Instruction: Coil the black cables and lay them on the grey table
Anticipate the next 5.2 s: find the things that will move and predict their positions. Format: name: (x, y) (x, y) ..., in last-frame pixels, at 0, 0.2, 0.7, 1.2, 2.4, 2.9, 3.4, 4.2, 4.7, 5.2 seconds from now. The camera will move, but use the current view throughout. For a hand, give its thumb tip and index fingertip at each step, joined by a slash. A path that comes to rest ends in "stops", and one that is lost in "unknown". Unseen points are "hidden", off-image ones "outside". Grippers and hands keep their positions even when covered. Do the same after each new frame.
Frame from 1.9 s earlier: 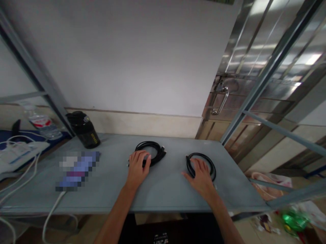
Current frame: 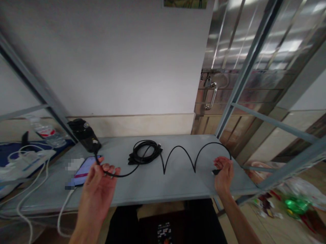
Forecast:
black cable: (168, 157) (182, 155) (178, 163) (183, 157) (147, 140) (148, 141) hidden hidden hidden hidden
bundle of coiled black cables: (145, 152) (145, 152) (145, 152) (145, 152) (146, 153) (148, 153) (152, 157) (164, 158) stops
left hand: (100, 163)/(106, 157) (140, 160)/(142, 156) (166, 161)/(169, 159) (180, 155)/(181, 155) (139, 149)/(138, 148) (140, 151)/(139, 141) (146, 150)/(146, 146) (157, 143)/(158, 145) (133, 136)/(136, 141) (138, 137)/(136, 146)
right hand: (229, 160)/(220, 159) (224, 160)/(214, 155) (188, 174)/(182, 167) (183, 181)/(182, 173) (153, 154)/(152, 153) (153, 150)/(155, 145) (161, 150)/(157, 144) (169, 137)/(169, 143) (183, 132)/(186, 142) (181, 133)/(184, 143)

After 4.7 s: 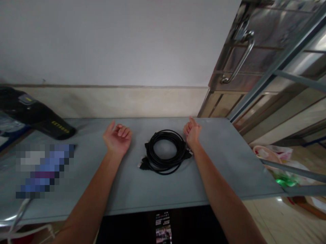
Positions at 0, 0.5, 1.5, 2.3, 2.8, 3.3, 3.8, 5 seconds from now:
bundle of coiled black cables: (165, 151) (165, 151) (165, 151) (165, 151) (165, 151) (164, 152) (197, 139) (196, 143)
left hand: (115, 120)/(119, 127) (124, 122)/(121, 135) (119, 121)/(117, 136) (119, 121)/(117, 136) (119, 121)/(117, 136) (115, 122)/(114, 137) (113, 124)/(112, 137) (113, 125)/(111, 136)
right hand: (190, 115)/(192, 129) (187, 116)/(190, 130) (191, 116)/(194, 129) (191, 117)/(194, 129) (190, 115)/(193, 130) (158, 178)/(163, 163) (191, 152)/(198, 146) (200, 134)/(205, 138)

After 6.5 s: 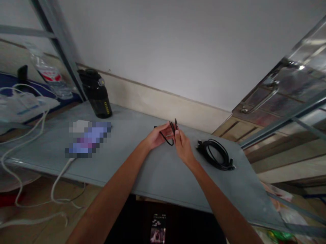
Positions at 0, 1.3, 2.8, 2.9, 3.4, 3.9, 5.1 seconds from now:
black cable: (171, 133) (237, 135) (170, 135) stops
black cable: hidden hidden hidden hidden (219, 147) (229, 145) (322, 120)
left hand: (170, 123)/(174, 126) (154, 119)/(160, 117) (160, 130)/(160, 125) (159, 130)/(160, 125) (160, 124)/(159, 121) (160, 124)/(160, 122) (164, 124)/(164, 123)
right hand: (175, 131)/(172, 136) outside (162, 150)/(163, 146) (178, 153)/(179, 147) (213, 159)/(213, 158) (234, 145)/(228, 151) outside

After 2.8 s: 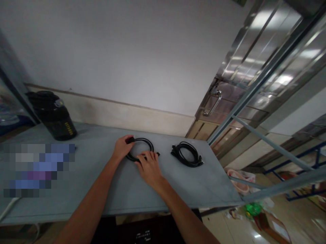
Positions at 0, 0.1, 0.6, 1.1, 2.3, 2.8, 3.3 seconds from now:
black cable: hidden hidden (189, 149) (195, 145) (232, 119) (242, 139) (256, 166)
left hand: (134, 143)/(134, 138) (133, 144)/(134, 138) (133, 138)/(133, 135) (134, 137)/(134, 135) (136, 137)/(137, 136) (163, 152)/(160, 146) (200, 220)/(201, 203)
right hand: (136, 163)/(137, 158) (152, 163)/(153, 156) (186, 160)/(186, 160) (197, 145)/(196, 151) (285, 89)/(272, 97) unknown

